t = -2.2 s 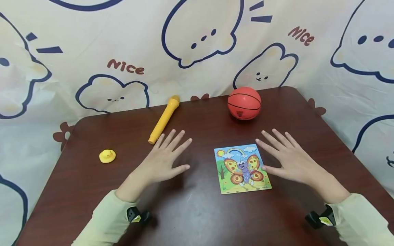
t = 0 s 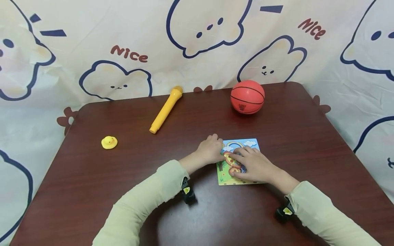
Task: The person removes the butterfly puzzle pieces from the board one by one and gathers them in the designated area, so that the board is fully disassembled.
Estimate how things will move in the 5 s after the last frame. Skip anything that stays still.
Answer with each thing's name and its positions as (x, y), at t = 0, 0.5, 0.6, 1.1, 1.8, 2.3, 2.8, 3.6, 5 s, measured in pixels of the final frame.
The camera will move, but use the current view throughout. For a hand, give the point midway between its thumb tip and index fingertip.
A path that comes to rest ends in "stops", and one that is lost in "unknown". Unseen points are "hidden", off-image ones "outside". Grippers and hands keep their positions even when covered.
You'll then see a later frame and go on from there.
sun corner puzzle piece: hidden hidden hidden hidden (221, 147) (221, 146) (223, 146) (198, 140) (136, 150)
left hand: (219, 152) (218, 153) (218, 153) (217, 152) (211, 149) (213, 145) (216, 142) (192, 135) (132, 147)

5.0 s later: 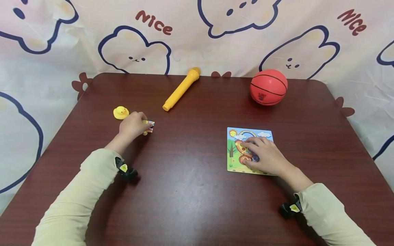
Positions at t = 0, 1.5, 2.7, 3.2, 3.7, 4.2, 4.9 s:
rainbow puzzle piece: (249, 135) (249, 135) (252, 135) (253, 136) (254, 136) (238, 128) (175, 119)
left hand: (145, 124) (233, 129) (238, 137) (242, 135) (247, 133) (230, 125) (168, 116)
right hand: (237, 154) (258, 156) (252, 152) stops

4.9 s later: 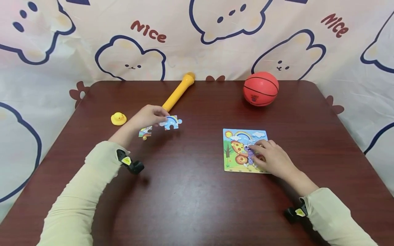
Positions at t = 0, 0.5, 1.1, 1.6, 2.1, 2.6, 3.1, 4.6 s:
rainbow puzzle piece: (171, 122) (167, 129) (169, 129) (173, 131) stops
left hand: (164, 119) (161, 126) (164, 127) (167, 122) (197, 122) (233, 129) (252, 138) (253, 139)
right hand: (246, 153) (246, 154) (247, 153) (247, 155) (256, 156) (271, 157) (268, 159) (261, 142)

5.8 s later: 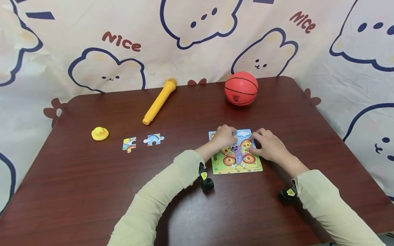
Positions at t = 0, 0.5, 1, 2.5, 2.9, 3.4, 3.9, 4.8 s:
cloud corner puzzle piece: (244, 135) (244, 134) (244, 134) (191, 127) (177, 134) stops
left hand: (233, 135) (233, 135) (234, 134) (184, 122) (171, 128) (173, 131) (184, 128) (212, 151)
right hand: (245, 146) (245, 147) (246, 142) (245, 143) (245, 143) (245, 143) (245, 142) (229, 154)

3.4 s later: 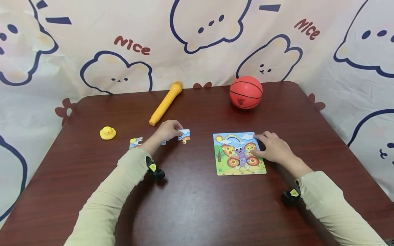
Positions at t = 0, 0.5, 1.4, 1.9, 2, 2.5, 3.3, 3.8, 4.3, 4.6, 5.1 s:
tree and wing puzzle piece: (223, 152) (223, 152) (223, 152) (223, 152) (223, 152) (223, 152) (226, 150) (201, 146) (173, 147) (155, 152) (135, 161)
left hand: (179, 132) (190, 130) (217, 153) (217, 155) (217, 155) (217, 154) (218, 148) (193, 142) (164, 143) (146, 146) (128, 155)
right hand: (250, 145) (249, 144) (233, 156) (231, 159) (230, 160) (231, 160) (231, 159) (230, 159) (230, 159) (231, 157) (237, 153)

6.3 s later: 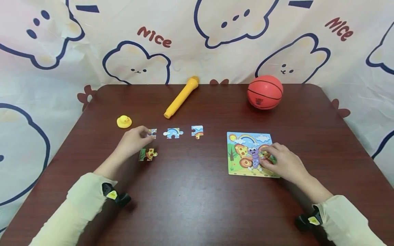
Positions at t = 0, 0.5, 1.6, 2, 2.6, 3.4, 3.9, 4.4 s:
butterfly face puzzle piece: (252, 152) (252, 152) (252, 152) (252, 152) (255, 151) (256, 150) (237, 145) (184, 143)
left hand: (149, 137) (208, 137) (250, 149) (250, 149) (250, 148) (254, 142) (233, 132) (181, 133)
right hand: (258, 158) (267, 161) (258, 162) stops

